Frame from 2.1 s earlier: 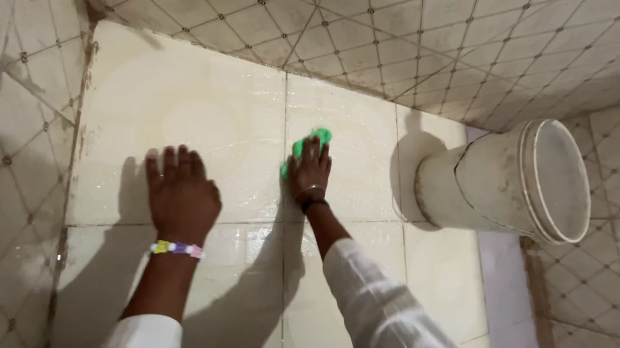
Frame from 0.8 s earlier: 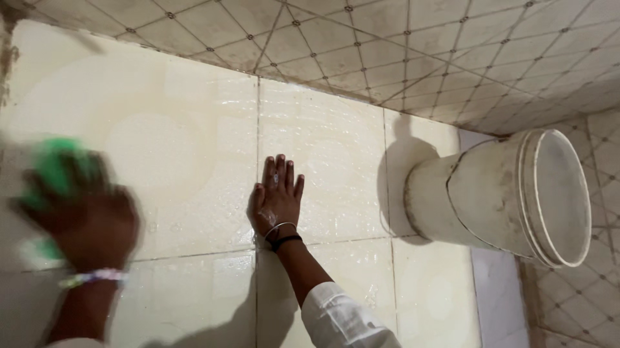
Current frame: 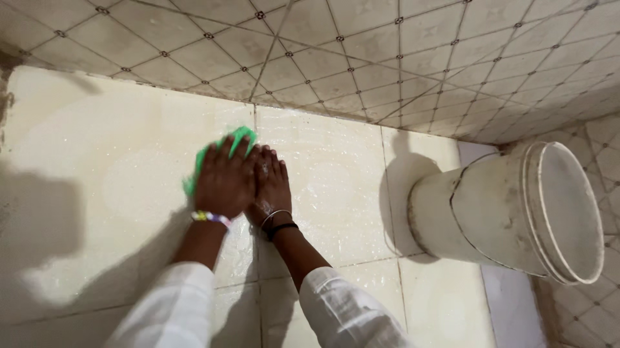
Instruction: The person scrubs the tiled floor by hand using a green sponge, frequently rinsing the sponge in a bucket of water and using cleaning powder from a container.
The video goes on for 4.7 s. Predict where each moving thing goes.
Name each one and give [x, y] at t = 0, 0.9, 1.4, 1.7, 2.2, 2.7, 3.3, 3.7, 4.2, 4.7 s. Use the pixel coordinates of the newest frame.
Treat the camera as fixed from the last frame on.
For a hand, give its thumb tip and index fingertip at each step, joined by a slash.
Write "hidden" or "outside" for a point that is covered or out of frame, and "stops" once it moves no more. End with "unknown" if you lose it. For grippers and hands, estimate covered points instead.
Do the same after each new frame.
green scrubbing sponge: [219, 157] [76, 88] [51, 101] [23, 122] [99, 209] [46, 322] [37, 262] [39, 213] [58, 169] [84, 123]
left hand: [250, 171]/[252, 148] [107, 118]/[110, 90] [101, 104]/[76, 77] [81, 127]/[40, 95] [99, 200]/[69, 170] [199, 189]/[184, 162] outside outside outside outside
right hand: [247, 182]/[257, 149] [252, 158]/[261, 130] [254, 157]/[265, 130] [253, 155]/[263, 128] [142, 208]/[154, 163] [83, 327]/[82, 279] [10, 312]/[15, 258] [26, 252]/[22, 207] [31, 230]/[32, 193] [80, 164]/[71, 127]

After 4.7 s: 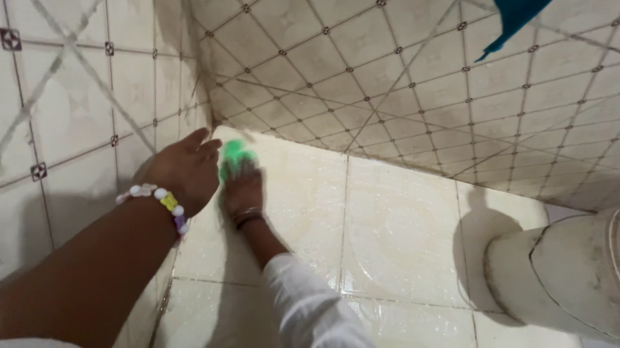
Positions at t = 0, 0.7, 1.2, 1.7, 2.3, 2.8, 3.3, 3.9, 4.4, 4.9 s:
green scrubbing sponge: [235, 158] [337, 157] [299, 187] [259, 219] [310, 232] [284, 191] [262, 206] [293, 243] [224, 150] [299, 149]
left hand: [212, 172]/[217, 152] [203, 195]/[205, 181] [207, 199]/[208, 181] [239, 183]/[242, 165] [324, 267]/[329, 239] [288, 218]/[286, 197] [269, 233]/[266, 211] [302, 271]/[299, 246] [273, 260]/[258, 232] [270, 251]/[255, 225]
right hand: [227, 183]/[228, 159] [327, 178]/[333, 157] [194, 225]/[193, 205] [241, 242]/[244, 221] [315, 267]/[320, 232] [295, 220]/[295, 196] [275, 236]/[273, 214] [308, 267]/[307, 244] [228, 175]/[228, 163] [301, 160]/[313, 141]

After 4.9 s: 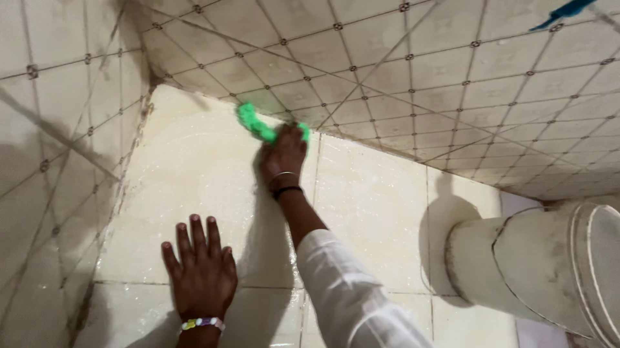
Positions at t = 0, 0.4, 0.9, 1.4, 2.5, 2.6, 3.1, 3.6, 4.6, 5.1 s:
green scrubbing sponge: [266, 127] [249, 152] [330, 235] [332, 237] [199, 241] [190, 260] [231, 253] [226, 345] outside outside
left hand: [229, 250]/[211, 219] [230, 247]/[213, 221] [253, 318]/[233, 289] [250, 330]/[231, 298] outside outside outside outside/[193, 347] outside/[190, 342] outside
right hand: [269, 141]/[284, 118] [232, 182]/[234, 152] [310, 260]/[317, 233] [311, 258]/[319, 232] [175, 298]/[167, 270] [187, 294]/[184, 262] [220, 289]/[214, 261] outside outside outside

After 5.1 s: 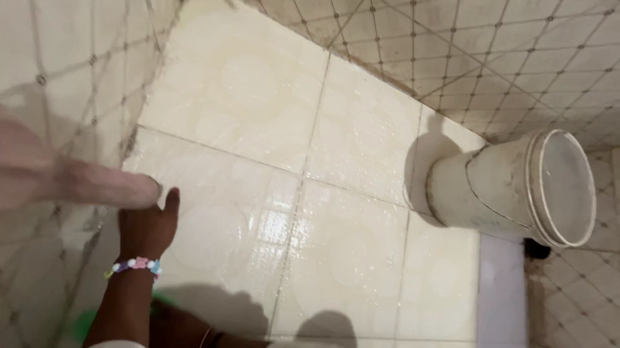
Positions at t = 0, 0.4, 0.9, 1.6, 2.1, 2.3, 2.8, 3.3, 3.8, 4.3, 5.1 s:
green scrubbing sponge: [87, 324] [239, 120] [409, 200] hidden hidden hidden hidden hidden hidden outside outside
left hand: [177, 187]/[154, 181] [186, 189]/[165, 175] [416, 200]/[378, 153] unknown
right hand: [160, 284]/[141, 263] [227, 150]/[226, 121] [433, 209]/[419, 165] unknown

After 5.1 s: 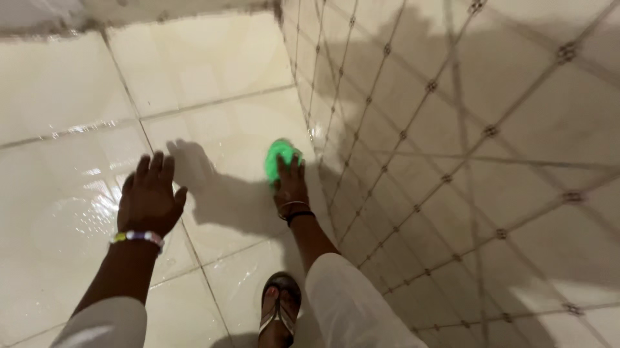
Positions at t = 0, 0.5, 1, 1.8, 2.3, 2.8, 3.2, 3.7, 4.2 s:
green scrubbing sponge: [282, 161] [287, 168] [285, 190] [274, 174] [234, 151] [230, 158] [214, 200] [235, 207] [266, 205]
left hand: [183, 192]/[168, 159] [218, 207]/[208, 179] [217, 199]/[198, 175] [214, 208]/[179, 179] [205, 201]/[192, 183] [200, 200]/[191, 183] [199, 201]/[191, 183] [197, 203]/[189, 185] [237, 204]/[227, 183]
right hand: [276, 179]/[278, 153] [275, 185]/[283, 167] [279, 218]/[291, 205] [274, 196]/[283, 184] [220, 159]/[221, 142] [226, 172]/[224, 156] [211, 239]/[205, 236] [234, 248]/[235, 242] [262, 239]/[265, 227]

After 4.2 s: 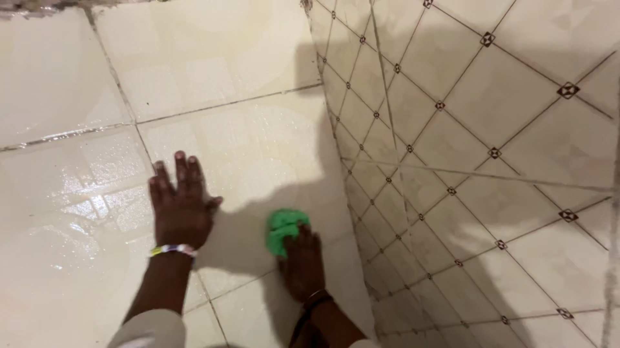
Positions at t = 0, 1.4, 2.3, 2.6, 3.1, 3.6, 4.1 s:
green scrubbing sponge: [287, 231] [318, 61] [62, 202] hidden hidden hidden [178, 203]
left hand: [219, 197]/[192, 159] [222, 202]/[169, 132] [126, 254]/[76, 205] [93, 252]/[33, 194] [150, 294]/[151, 265] [157, 228]/[140, 195] [202, 179]/[191, 148]
right hand: [275, 250]/[276, 226] [278, 102]/[297, 74] [150, 205]/[132, 172] [145, 253]/[120, 233] [173, 286]/[159, 279] [242, 228]/[239, 217] [192, 173]/[186, 148]

